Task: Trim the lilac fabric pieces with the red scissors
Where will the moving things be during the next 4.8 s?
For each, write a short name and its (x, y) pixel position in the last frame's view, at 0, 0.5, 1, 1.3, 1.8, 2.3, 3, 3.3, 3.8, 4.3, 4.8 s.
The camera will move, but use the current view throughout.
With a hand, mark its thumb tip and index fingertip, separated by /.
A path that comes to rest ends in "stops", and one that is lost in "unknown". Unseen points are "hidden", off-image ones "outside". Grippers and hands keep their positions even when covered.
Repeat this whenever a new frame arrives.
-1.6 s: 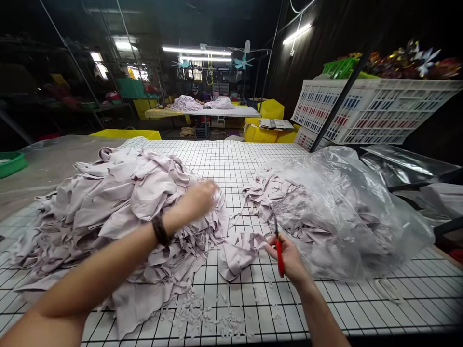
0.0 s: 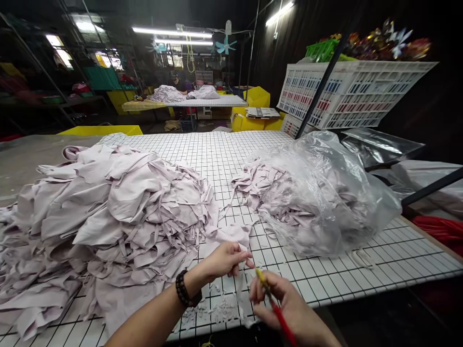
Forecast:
red and yellow scissors: (271, 298) (254, 241) (263, 245) (253, 262) (249, 264) (250, 266) (249, 244) (241, 251) (240, 283) (242, 260) (252, 257)
lilac fabric piece: (231, 244) (242, 244) (233, 250) (233, 257) (233, 254) (233, 255) (219, 252) (212, 254) (216, 252) (208, 255) (210, 255)
left hand: (251, 251)/(252, 258) (238, 240)/(244, 243) (220, 238)/(226, 245) (229, 245)/(231, 255) (229, 250)/(229, 261) (229, 251)/(231, 260) (179, 236)/(183, 246) (181, 250)/(180, 247) (227, 265)/(235, 282) (230, 259)/(235, 271) (221, 250)/(224, 258)
right hand: (258, 304)/(262, 298) (244, 241)/(248, 235) (252, 255)/(256, 246) (245, 275)/(256, 263) (241, 266)/(251, 264) (246, 265)/(258, 268) (247, 246)/(249, 243) (239, 255)/(240, 252) (245, 278)/(241, 280) (232, 261)/(235, 252) (238, 261)/(245, 257)

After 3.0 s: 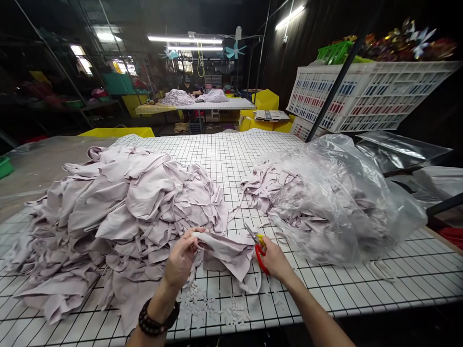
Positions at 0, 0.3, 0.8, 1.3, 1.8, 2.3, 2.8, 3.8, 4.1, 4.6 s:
red and yellow scissors: (258, 247) (251, 254) (250, 285) (253, 262) (263, 260) (255, 272) (256, 275) (263, 231) (264, 195) (245, 278)
lilac fabric piece: (230, 254) (223, 255) (226, 253) (219, 255) (222, 255) (212, 255) (211, 257) (170, 164) (152, 158) hidden
lilac fabric piece: hidden hidden hidden hidden hidden hidden hidden hidden (258, 184) (248, 200)
left hand: (192, 235)/(196, 246) (193, 249)/(191, 246) (238, 267)/(245, 284) (242, 261)/(246, 273) (232, 251)/(235, 259) (237, 255)/(237, 265) (236, 257)/(238, 268) (160, 160)/(154, 160) (190, 171)/(186, 160) (249, 226)/(254, 229)
right hand: (257, 249)/(259, 246) (249, 258)/(250, 254) (255, 281)/(251, 283) (243, 262)/(246, 254) (249, 263)/(256, 259) (244, 280)/(256, 270) (247, 276)/(260, 277) (262, 225)/(264, 224) (266, 193)/(265, 191) (250, 291)/(253, 286)

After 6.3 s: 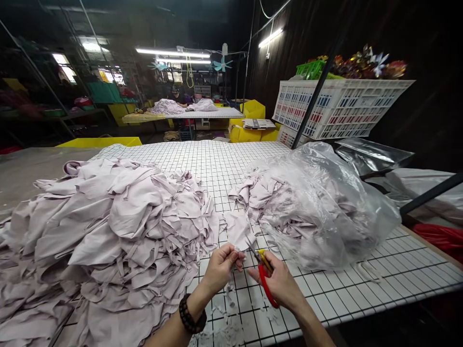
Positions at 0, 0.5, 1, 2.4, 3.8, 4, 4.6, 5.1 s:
red and yellow scissors: (263, 269) (259, 276) (259, 280) (250, 243) hidden (229, 242) (231, 245) hidden
lilac fabric piece: (238, 234) (239, 235) (240, 237) (198, 239) (212, 252) (215, 249) stops
left hand: (240, 251)/(243, 258) (241, 258)/(241, 266) (243, 259)/(242, 269) (208, 199)/(201, 197) (203, 244)/(205, 240) (205, 240)/(208, 237) (204, 252)/(206, 247) (223, 268)/(221, 257)
right hand: (250, 270)/(260, 270) (249, 278)/(259, 275) (249, 279)/(262, 281) (237, 246)/(241, 233) unknown

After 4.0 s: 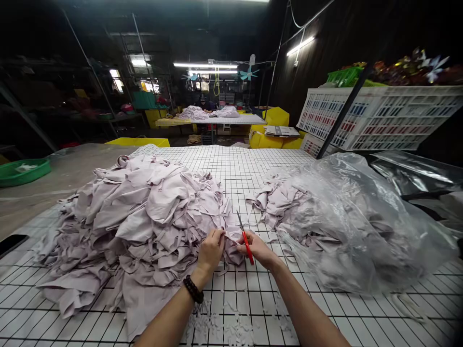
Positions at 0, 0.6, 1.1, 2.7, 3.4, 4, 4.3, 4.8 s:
red and yellow scissors: (245, 241) (248, 244) hidden (246, 259) (261, 265) (254, 273) stops
left hand: (222, 236)/(225, 234) (221, 246)/(223, 243) (238, 263)/(237, 253) (237, 257)/(241, 264) (233, 251)/(238, 260) (237, 259)/(237, 267) stops

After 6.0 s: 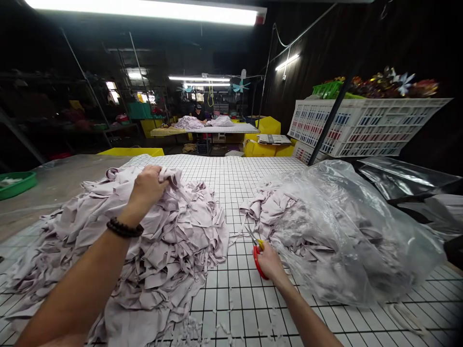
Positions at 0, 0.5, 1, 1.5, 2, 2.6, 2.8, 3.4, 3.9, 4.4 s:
red and yellow scissors: (258, 251) (245, 242) (221, 325) (225, 324) (267, 256) (246, 259) (268, 258) (266, 299) (264, 301) (263, 302)
lilac fabric piece: hidden (259, 220) (266, 249) (263, 258) (253, 259) (242, 278) (245, 276) (241, 270) stops
left hand: (167, 181)/(165, 174) (226, 231)/(226, 238) (257, 266)/(260, 266) (252, 287)/(253, 286) (263, 296)/(265, 312) (242, 285)/(246, 300) (243, 276)/(246, 289) (244, 275)/(246, 286) (245, 276)/(245, 289) (242, 277)/(241, 291)
right hand: (256, 247)/(257, 249) (248, 241)/(245, 238) (232, 338)/(228, 331) (231, 334)/(229, 327) (261, 256)/(262, 248) (242, 262)/(245, 261) (255, 257)/(262, 260) (255, 308)/(271, 302) (254, 307)/(268, 306) (256, 303)/(272, 309)

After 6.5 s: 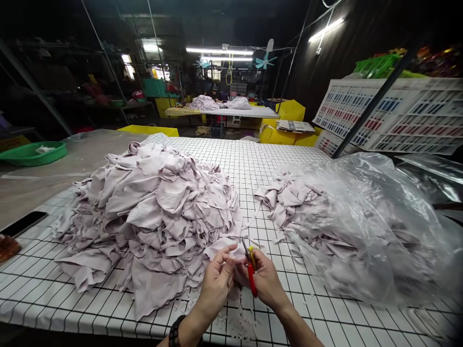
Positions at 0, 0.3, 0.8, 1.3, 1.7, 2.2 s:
red and yellow scissors: (250, 266) (267, 273) (259, 281) (261, 284) (279, 278) (279, 243)
lilac fabric piece: (229, 254) (233, 258) (230, 254) (231, 254) (244, 263) (205, 185)
right hand: (240, 265)/(245, 264) (254, 279)/(266, 275) (249, 284)/(262, 280) (253, 282)/(267, 287) (267, 276)/(280, 281) (272, 240)/(274, 242)

